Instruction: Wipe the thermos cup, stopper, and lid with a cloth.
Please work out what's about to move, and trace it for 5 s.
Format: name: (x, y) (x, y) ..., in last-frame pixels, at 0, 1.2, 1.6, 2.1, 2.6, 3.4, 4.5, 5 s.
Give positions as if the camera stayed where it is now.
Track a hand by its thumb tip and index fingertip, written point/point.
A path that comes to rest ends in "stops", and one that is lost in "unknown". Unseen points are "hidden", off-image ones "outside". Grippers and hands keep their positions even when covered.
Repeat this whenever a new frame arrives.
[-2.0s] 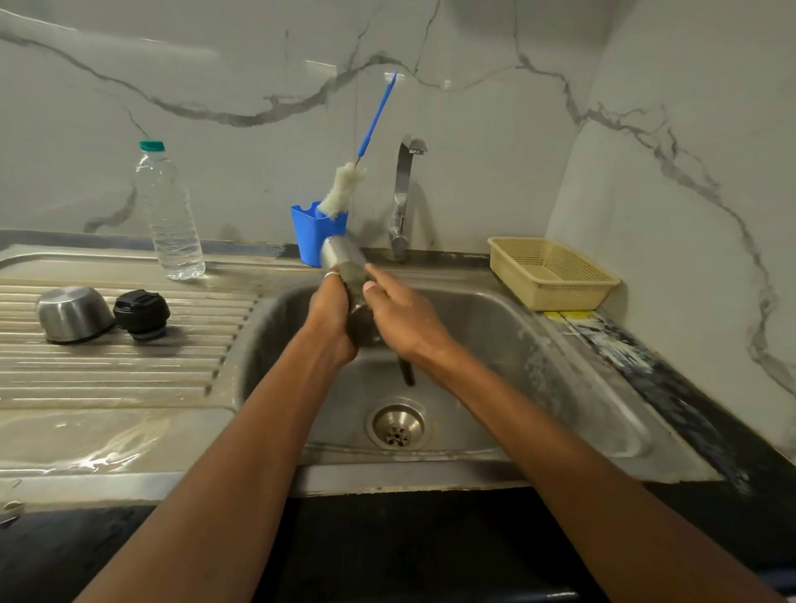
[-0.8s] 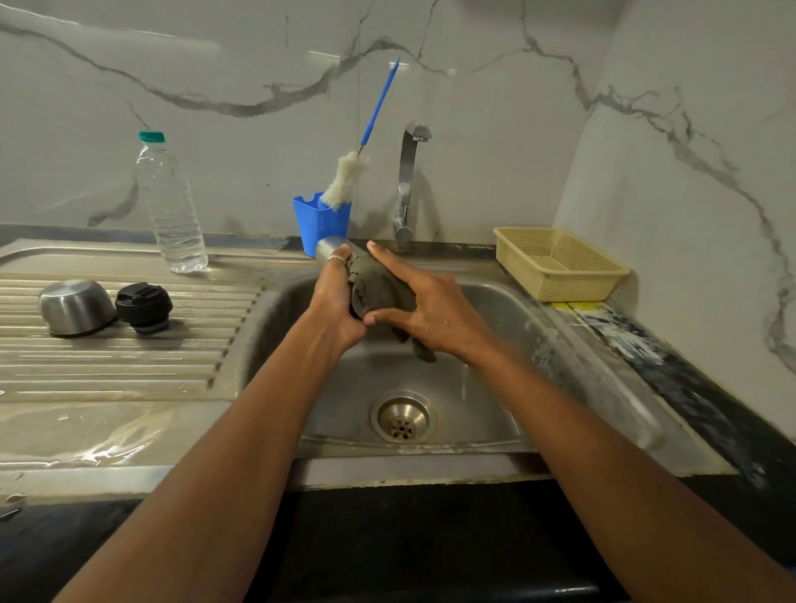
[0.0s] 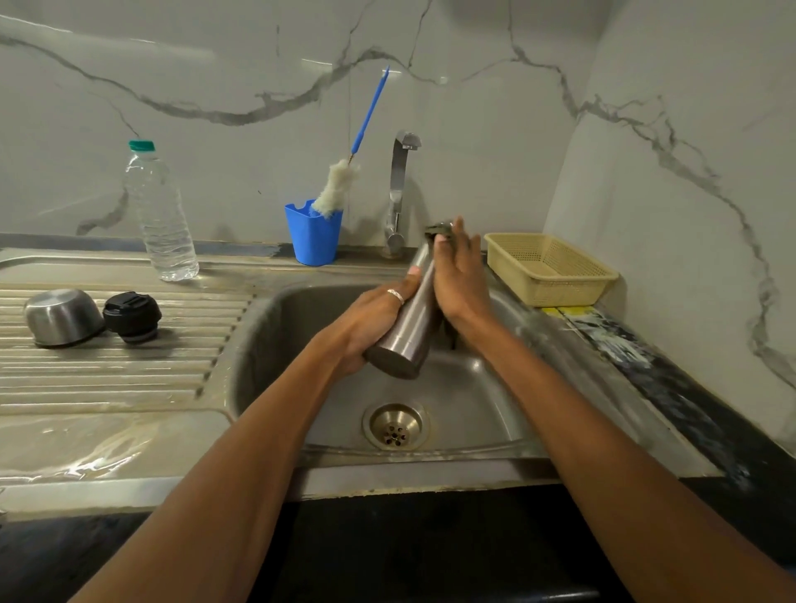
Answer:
stainless steel thermos: (414, 311) (381, 290) (428, 311) (378, 288) (330, 263) (373, 248) outside outside
dark olive cloth: (439, 239) (382, 255) (466, 233) (409, 294) (396, 346) (431, 317) (306, 329) (287, 334)
left hand: (419, 270)/(425, 304) (364, 245)/(408, 272) (446, 277)/(445, 309) (400, 250)/(393, 276) (341, 234)/(324, 262) (401, 245)/(357, 229) outside outside
right hand: (438, 233)/(457, 214) (382, 255)/(399, 221) (469, 229)/(450, 235) (395, 251)/(379, 258) (357, 295)/(354, 318) (414, 267)/(414, 288) (293, 280)/(298, 307) (269, 290)/(281, 310)

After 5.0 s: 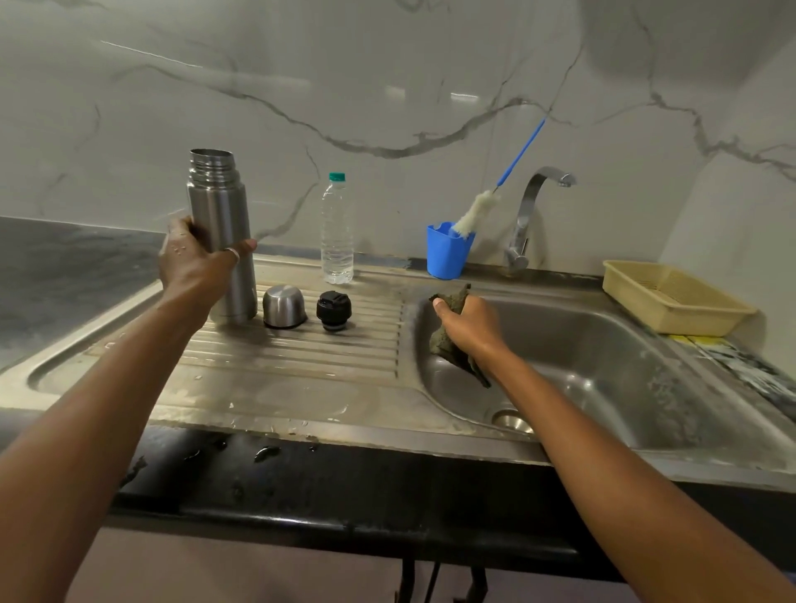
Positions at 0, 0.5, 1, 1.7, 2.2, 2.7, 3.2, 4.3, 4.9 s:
stainless steel thermos: (223, 237) (218, 245) (221, 244) (253, 299) stops
black thermos stopper: (333, 310) (333, 310) (333, 310) (341, 307) (479, 292) (507, 310) (525, 308) (520, 313) (523, 307)
dark olive cloth: (450, 336) (447, 335) (447, 336) (453, 335) (528, 310) (520, 280) (543, 326) (546, 347) (543, 335)
left hand: (253, 238)/(208, 223) (251, 244)/(204, 234) (261, 254)/(192, 241) (349, 318)/(344, 287) (481, 266)/(481, 290) (516, 291)/(526, 297) (533, 288)/(538, 302) (512, 281)/(528, 321) (518, 273)/(529, 317)
right hand: (440, 299)/(445, 315) (435, 300)/(442, 317) (435, 304)/(443, 320) (452, 294)/(463, 300) (524, 250)/(516, 265) (528, 283)/(525, 272) (548, 279)/(548, 297) (544, 278)/(539, 304) (544, 273)/(540, 296)

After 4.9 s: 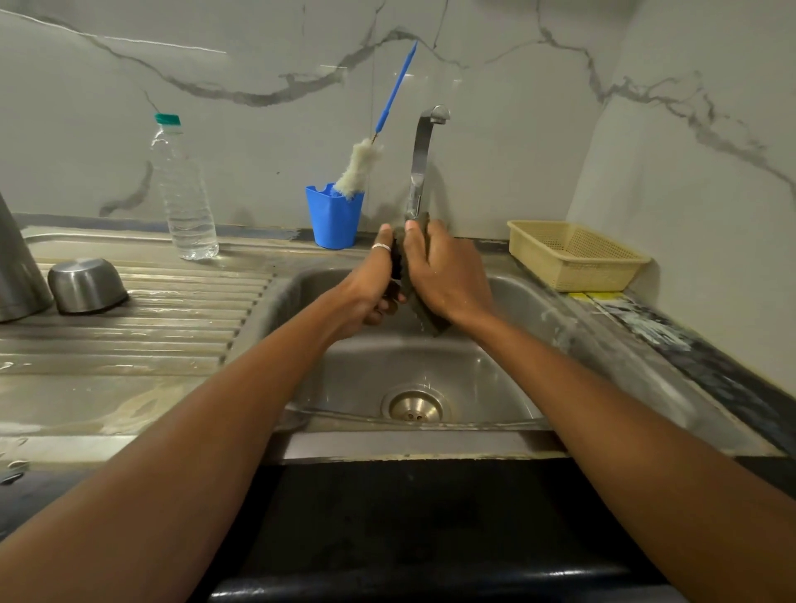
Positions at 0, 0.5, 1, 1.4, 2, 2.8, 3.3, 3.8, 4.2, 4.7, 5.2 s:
black thermos stopper: (397, 266) (413, 269) (418, 278) (401, 260) (408, 250) (378, 252) (374, 255) (376, 263) (363, 256) (378, 255) (367, 253)
dark olive cloth: (419, 298) (434, 312) (438, 306) (422, 310) (423, 304) (429, 292) (432, 299) (440, 314) (425, 303) stops
left hand: (387, 225)/(403, 279) (410, 233)/(412, 267) (419, 243)/(408, 273) (385, 221)/(400, 265) (396, 220)/(400, 262) (368, 231)/(387, 267) (356, 237)/(383, 266) (351, 243)/(375, 266) (341, 237)/(365, 258) (355, 235)/(377, 255) (348, 228)/(370, 251)
right hand: (410, 221)/(417, 252) (434, 235)/(422, 269) (422, 257)/(402, 281) (418, 221)/(408, 255) (425, 222)/(406, 254) (397, 237)/(389, 231) (398, 242)/(401, 256) (402, 259)/(395, 250) (393, 259)/(387, 248) (400, 251)/(398, 241) (394, 262)/(387, 255)

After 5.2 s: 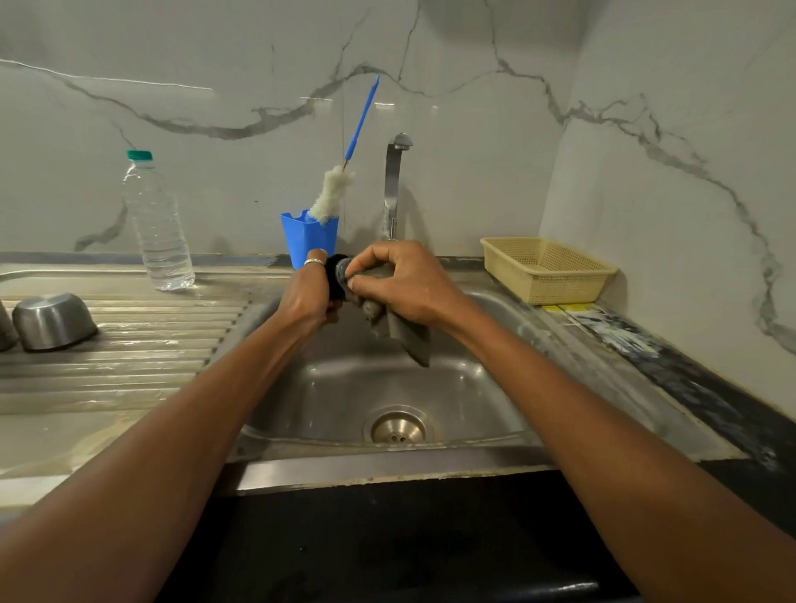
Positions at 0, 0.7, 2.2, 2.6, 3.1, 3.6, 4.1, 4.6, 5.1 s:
black thermos stopper: (337, 276) (365, 271) (379, 285) (390, 280) (389, 291) (398, 281) (402, 291) (399, 298) (396, 292)
dark olive cloth: (400, 322) (408, 308) (413, 330) (417, 327) (424, 340) (425, 331) (433, 334) (434, 333) (427, 337)
left hand: (318, 252)/(341, 274) (376, 269)/(356, 257) (378, 276)/(383, 277) (391, 302)/(390, 268) (395, 300)/(404, 281) (395, 268)/(401, 295) (401, 280)/(411, 291) (401, 311)/(411, 280) (394, 284)/(403, 289)
right hand: (362, 283)/(354, 277) (390, 247)/(382, 242) (385, 257)/(378, 264) (401, 253)/(394, 289) (403, 256)/(401, 292) (411, 235)/(415, 268) (414, 242)/(420, 291) (407, 255)/(393, 296) (401, 246)/(410, 284)

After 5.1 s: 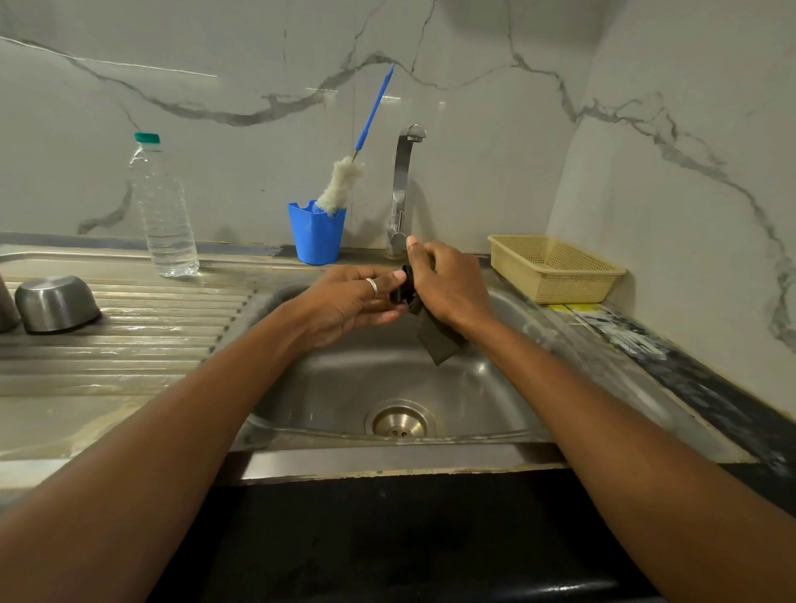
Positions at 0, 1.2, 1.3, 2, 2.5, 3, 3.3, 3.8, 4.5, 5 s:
black thermos stopper: (404, 285) (402, 280) (408, 282) (381, 262) (365, 253) (376, 267) (370, 270) (376, 272) (364, 269) (266, 240)
dark olive cloth: (434, 332) (431, 332) (438, 325) (415, 327) (424, 326) (420, 315) (431, 327) (435, 330) (437, 333) (368, 315)
left hand: (403, 276)/(412, 282) (403, 273)/(406, 281) (409, 288)/(407, 275) (377, 245)/(382, 259) (381, 255)/(368, 242) (396, 282)/(393, 258) (390, 283)/(388, 261) (394, 287)/(395, 266) (383, 277)/(351, 257) (296, 238)/(275, 228)
right hand: (411, 238)/(419, 277) (409, 239)/(404, 277) (416, 252)/(400, 284) (398, 237)/(399, 279) (385, 259)/(380, 277) (387, 257)/(385, 243) (385, 265)/(378, 260) (388, 263)/(379, 261) (403, 269)/(397, 274) (344, 237)/(339, 245)

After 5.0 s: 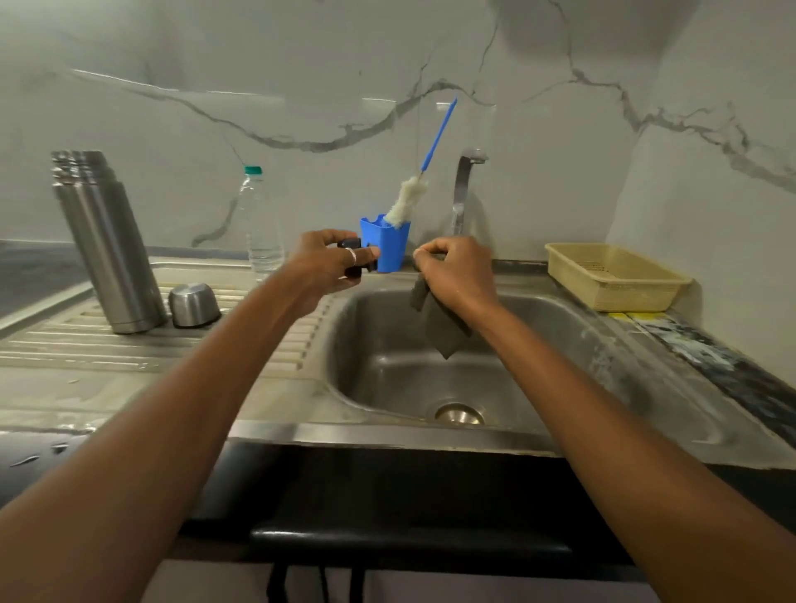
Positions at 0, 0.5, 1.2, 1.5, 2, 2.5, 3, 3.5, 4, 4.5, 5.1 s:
black thermos stopper: (357, 256) (245, 272) (259, 303) (252, 304) stops
steel thermos cup lid: (194, 306) (194, 306) (194, 306) (194, 306) (200, 308) (194, 264) (371, 233) (437, 284) (440, 291) (460, 280) hidden
dark olive cloth: (439, 320) (354, 319) (364, 333) (366, 335) (366, 339) (368, 337) (447, 289) (489, 311) (456, 314) (489, 301) (475, 306)
left hand: (380, 253)/(362, 245) (256, 300)/(260, 269) (254, 321)/(272, 282) (215, 270)/(228, 258) (188, 303)/(216, 276) (185, 255)/(207, 246) (365, 242)/(360, 215) (435, 273)/(434, 281) (440, 265)/(450, 284) (471, 264)/(464, 267) (455, 256)/(460, 293)
right hand: (421, 253)/(415, 259) (347, 271)/(345, 287) (348, 278)/(343, 291) (348, 282)/(346, 294) (343, 284)/(343, 298) (349, 285)/(353, 300) (437, 244)/(431, 262) (479, 291)/(476, 287) (448, 269)/(449, 274) (474, 263)/(462, 271) (462, 265)/(460, 267)

